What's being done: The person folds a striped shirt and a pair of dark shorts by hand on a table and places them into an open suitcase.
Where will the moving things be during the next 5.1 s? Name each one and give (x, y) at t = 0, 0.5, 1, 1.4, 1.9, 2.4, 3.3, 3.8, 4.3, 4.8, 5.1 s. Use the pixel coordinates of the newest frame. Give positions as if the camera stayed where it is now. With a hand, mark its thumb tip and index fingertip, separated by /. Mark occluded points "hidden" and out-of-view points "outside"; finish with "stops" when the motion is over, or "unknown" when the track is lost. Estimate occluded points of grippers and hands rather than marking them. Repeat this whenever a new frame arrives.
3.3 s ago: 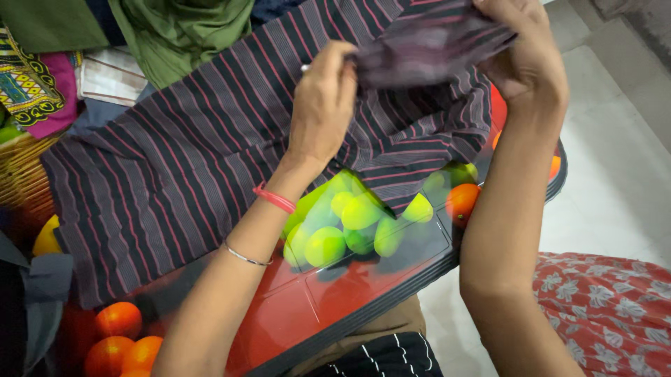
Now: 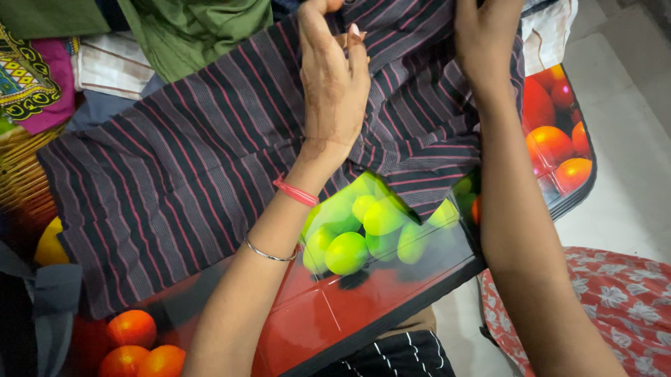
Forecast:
dark striped shirt: (278, 141) (274, 132) (267, 121) (263, 127) (275, 130) (282, 129) (280, 125) (283, 123) (279, 131) stops
left hand: (353, 29)/(334, 4) (399, 130)/(409, 83) (332, 58)/(343, 77) (323, 61)/(350, 68) (387, 150)/(382, 133) (382, 126)/(374, 121) (374, 98)/(368, 97) (385, 87)/(375, 87) (399, 46)/(389, 46) (400, 51)/(403, 45) (397, 50)/(396, 45)
right hand: outside/(476, 0) outside/(469, 13) outside (422, 127)/(402, 30) (513, 88)/(494, 80) (490, 130)/(467, 81) (505, 80)/(493, 67) (525, 40)/(525, 48) (501, 20)/outside (510, 18)/(513, 17) (503, 42)/(496, 36)

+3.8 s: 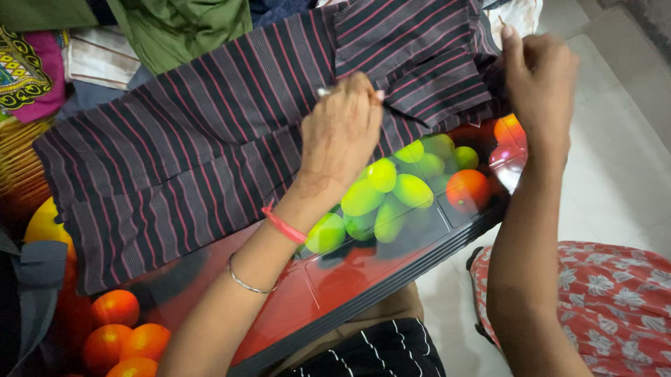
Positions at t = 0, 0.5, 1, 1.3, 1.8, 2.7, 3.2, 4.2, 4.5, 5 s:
dark striped shirt: (275, 128) (271, 135) (274, 139) (271, 140) (268, 139) (285, 143) (300, 167) (271, 192) (273, 188) (290, 185)
left hand: (373, 92)/(364, 91) (387, 52)/(377, 52) (387, 57)/(390, 51) (384, 56)/(383, 51) (387, 92)/(372, 75) (412, 156)/(425, 111) (396, 187)/(387, 140) (173, 259)/(124, 221) (159, 252)/(99, 231) (120, 252)/(113, 232)
right hand: (508, 45)/(508, 53) (483, 27)/(485, 2) (493, 25)/(497, 24) (486, 48)/(480, 42) (462, 69)/(472, 47) (468, 81)/(488, 63) (385, 108)/(396, 65) (198, 258)/(163, 208) (200, 268)/(166, 216) (201, 242)/(168, 202)

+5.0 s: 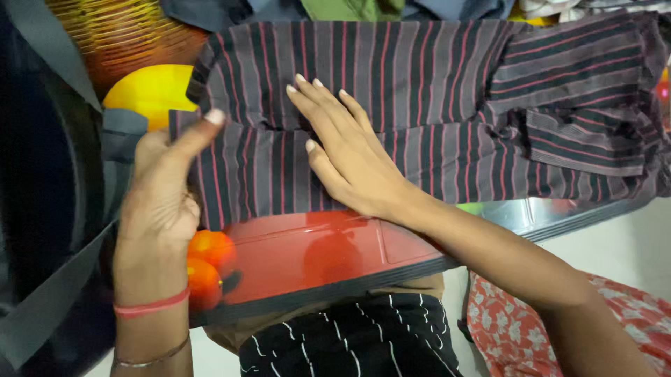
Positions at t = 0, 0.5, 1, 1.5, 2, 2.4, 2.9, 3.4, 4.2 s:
dark striped shirt: (425, 120) (428, 117) (418, 115) (378, 121) (316, 159) (397, 135) (432, 137) (425, 131) (413, 137)
left hand: (225, 131)/(211, 107) (200, 122)/(225, 121) (181, 93)/(185, 86) (107, 99)/(125, 96) (10, 123)/(16, 98) (484, 159)/(474, 100) (406, 178)/(395, 107) (419, 213)/(413, 124) (323, 153)/(278, 109)
right hand: (313, 150)/(293, 93) (317, 145)/(298, 89) (316, 144)/(295, 86) (293, 138)/(279, 72) (213, 206)/(178, 152) (468, 109)/(476, 118) (550, 97)/(529, 84) (580, 92)/(597, 47) (408, 150)/(443, 79)

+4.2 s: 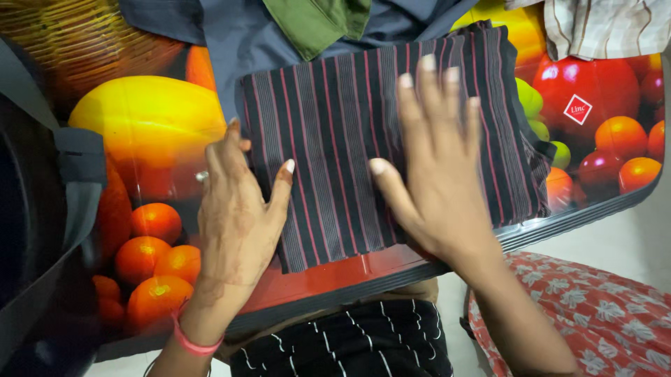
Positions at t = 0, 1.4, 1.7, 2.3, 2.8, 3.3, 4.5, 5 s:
dark striped shirt: (383, 147) (297, 201) (310, 184) (341, 189) (328, 189) (289, 151) (295, 25) (297, 32)
left hand: (289, 166)/(235, 121) (249, 206)/(154, 34) (343, 235)/(316, 105) (366, 203)/(340, 118) (317, 154)/(269, 87) (279, 90)/outside (170, 7)/outside (207, 27)/outside
right hand: (377, 162)/(411, 84) (289, 196)/(267, 171) (401, 161)/(320, 173) (397, 142)/(389, 117) (311, 149)/(302, 83) (318, 105)/(319, 34) outside outside

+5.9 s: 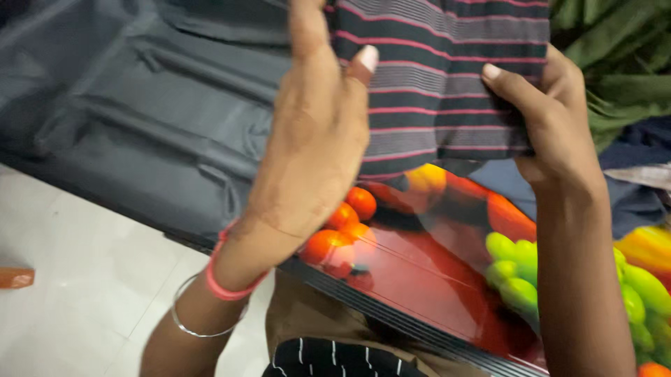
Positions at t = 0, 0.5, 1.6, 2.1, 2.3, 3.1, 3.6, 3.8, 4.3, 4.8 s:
dark striped shirt: (440, 79) (234, 58) (184, 88) (184, 101) (177, 98) (171, 85) (171, 85) (171, 85) hidden hidden
blue-gray garment: (503, 183) (503, 183) (503, 183) (503, 183) (503, 183) (503, 183) (503, 183) (503, 183) (503, 183) (544, 159)
left hand: (363, 63)/outside (144, 44)/(89, 6) (135, 118)/(84, 89) (139, 117)/(71, 59) (201, 139)/(154, 94) (247, 103)/(224, 34) (443, 129)/(471, 57) (515, 137)/(546, 82) (565, 163)/(578, 128) (519, 130)/(518, 117)
right hand: (488, 72)/(486, 45) (247, 39)/(246, 9) (193, 41)/(201, 37) (169, 47)/(173, 35) (156, 82)/(149, 54) (245, 76)/(242, 19) (452, 117)/(484, 59) (525, 143)/(561, 89) (580, 161)/(606, 140) (576, 154)/(603, 130)

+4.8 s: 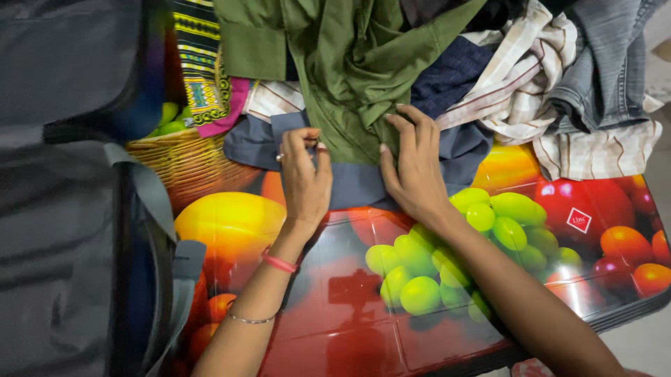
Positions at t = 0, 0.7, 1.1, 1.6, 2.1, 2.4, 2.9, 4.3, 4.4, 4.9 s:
dark shorts: (425, 10) (425, 10) (425, 10) (425, 10) (425, 10) (425, 10) (425, 10) (337, 106) (339, 113) (414, 121)
olive green shirt: (351, 58) (351, 58) (351, 58) (351, 58) (351, 58) (357, 59) (354, 62) (299, 22) stops
yellow and pink patterned cloth: (208, 89) (208, 89) (219, 79) (258, 98) (219, 121) stops
blue-gray garment: (351, 180) (313, 179) (325, 184) (341, 203) stops
left hand: (325, 146)/(315, 134) (281, 128)/(269, 113) (262, 124)/(238, 120) (286, 136)/(279, 139) (330, 155)/(332, 145) (327, 153)/(327, 145) (327, 139)/(301, 111) (294, 139)/(284, 128) (306, 147)/(299, 142) (292, 146)/(284, 127)
right hand: (385, 147)/(391, 116) (390, 156)/(384, 128) (389, 155)/(391, 128) (375, 156)/(383, 123) (392, 145)/(401, 122) (386, 163)/(396, 130) (399, 170)/(392, 167) (353, 153)/(386, 106) (347, 166)/(394, 96) (486, 108)/(491, 96)

